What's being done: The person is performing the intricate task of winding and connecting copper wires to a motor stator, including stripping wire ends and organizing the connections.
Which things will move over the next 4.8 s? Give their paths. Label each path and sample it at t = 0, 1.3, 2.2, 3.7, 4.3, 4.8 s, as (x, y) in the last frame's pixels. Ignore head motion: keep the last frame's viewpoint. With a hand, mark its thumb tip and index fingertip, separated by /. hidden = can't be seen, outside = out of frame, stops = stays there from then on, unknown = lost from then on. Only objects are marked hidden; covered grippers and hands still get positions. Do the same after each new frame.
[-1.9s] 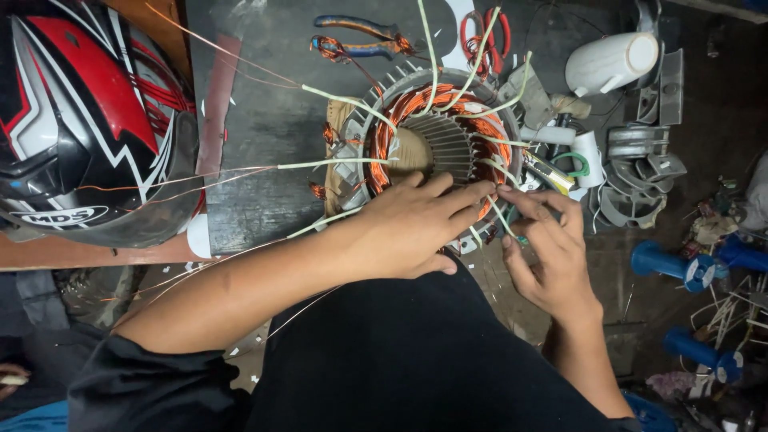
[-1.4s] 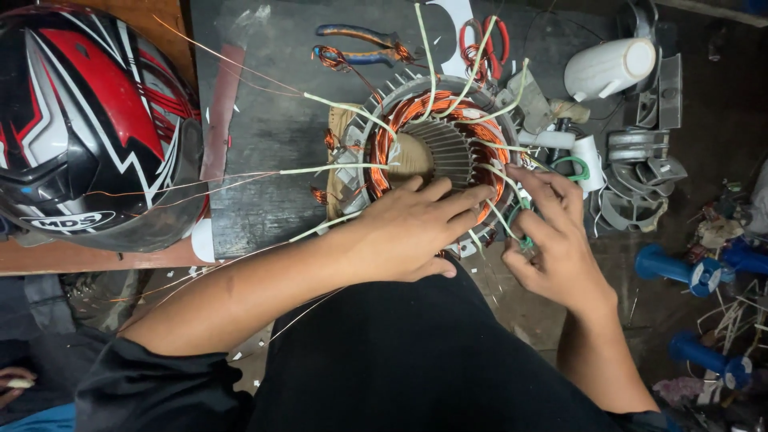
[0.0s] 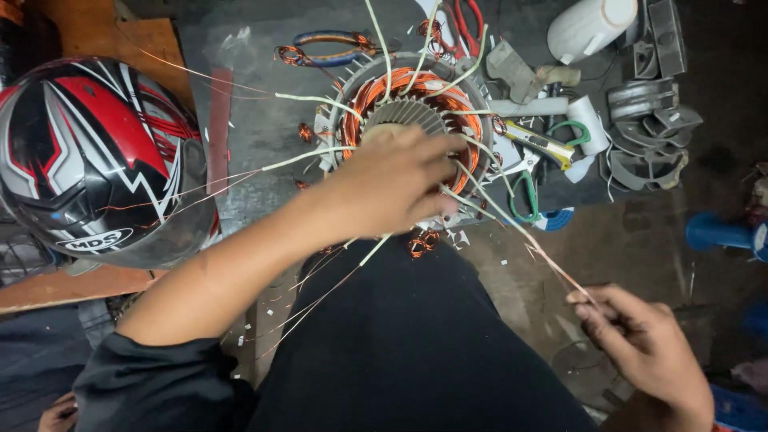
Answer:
white-sleeved copper lead wire: (522, 230) (532, 217) (516, 218) (525, 172) (507, 162) (503, 176)
left hand: (456, 205)/(455, 170) (406, 123)/(402, 134) (488, 128)/(497, 122) (429, 133)/(415, 119) (441, 255)/(434, 240) (391, 248)/(366, 239)
right hand: (586, 315)/(574, 301) (620, 294)/(607, 284) (608, 296)/(592, 284) (633, 211)/(619, 203) (589, 200)/(558, 170) (543, 218)/(513, 170)

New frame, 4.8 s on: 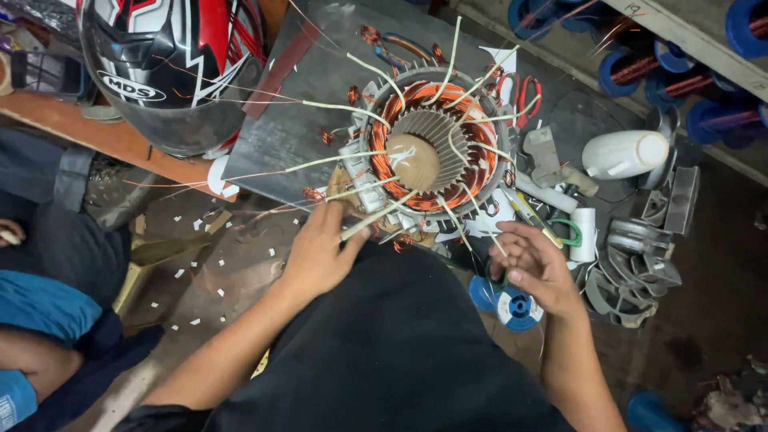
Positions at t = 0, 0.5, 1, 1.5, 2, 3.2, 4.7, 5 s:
white-sleeved copper lead wire: (492, 236) (491, 248) (495, 243) (486, 246) (488, 254) (520, 177) (475, 80) (475, 80)
left hand: (367, 232)/(350, 214) (368, 239)/(358, 204) (456, 241)/(487, 231) (469, 220)/(465, 212) (497, 164)/(523, 154) (427, 97)/(418, 104) (432, 227)/(451, 158) (362, 237)/(368, 214)
right hand: (507, 276)/(502, 224) (502, 270)/(493, 243) (498, 246)/(491, 226) (535, 204)/(534, 201) (508, 227)/(486, 225) (559, 164)/(550, 162) (490, 221)/(485, 174) (496, 212)/(497, 169)

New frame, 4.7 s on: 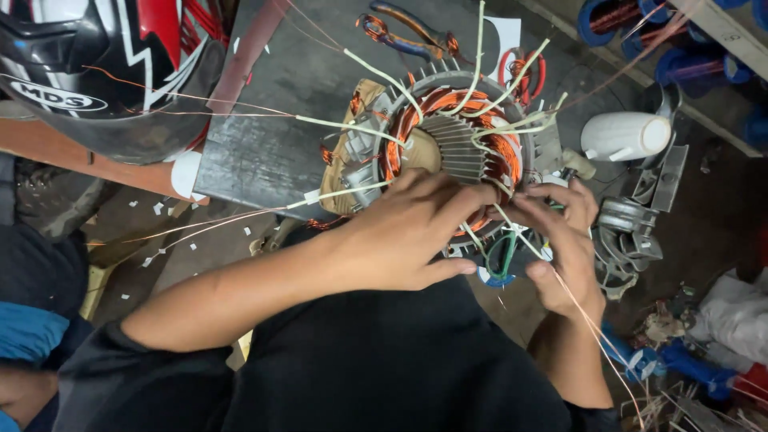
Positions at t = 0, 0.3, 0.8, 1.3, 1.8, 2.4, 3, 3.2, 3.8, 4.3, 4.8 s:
motor stator with copper windings: (456, 150) (456, 150) (447, 166) (446, 162) (434, 151) (433, 138) stops
left hand: (470, 272)/(492, 199) (406, 306)/(405, 272) (386, 278)/(336, 203) (415, 244)/(359, 176) (361, 207)/(351, 117) (424, 303)/(429, 268) (510, 244)/(514, 230) (511, 247)/(526, 236) (503, 228)/(517, 211) (490, 221)/(498, 213) (481, 226)/(483, 205)
right hand: (537, 270)/(518, 201) (542, 259)/(533, 197) (556, 252)/(530, 191) (548, 255)/(516, 203) (490, 273)/(476, 226) (514, 270)/(513, 246) (565, 207)/(558, 187) (554, 265)/(540, 234) (511, 214)/(509, 199) (496, 216)/(506, 213) (497, 226)/(493, 199)

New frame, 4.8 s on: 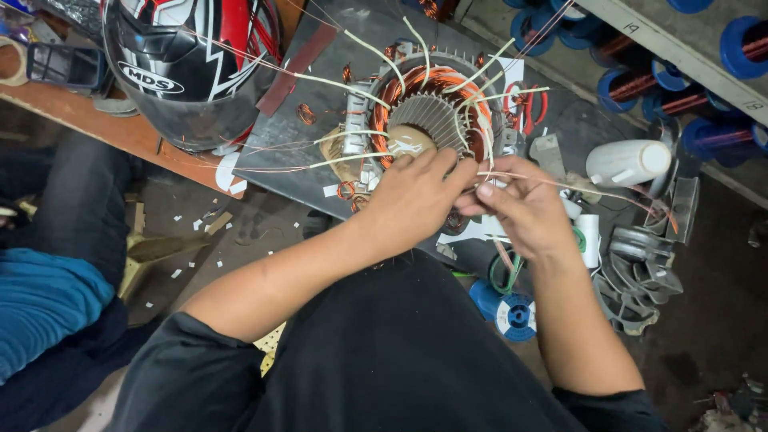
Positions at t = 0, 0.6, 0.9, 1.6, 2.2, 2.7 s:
left hand: (463, 189)/(466, 170) (466, 188)/(474, 183) (464, 198)/(456, 202) (446, 194)/(439, 197) (458, 191)/(471, 180) (464, 202)/(476, 194)
right hand: (479, 191)/(477, 172) (482, 182)/(501, 135) (507, 180)/(502, 161) (495, 200)/(494, 191) (482, 188)/(483, 187) (478, 194)/(480, 199)

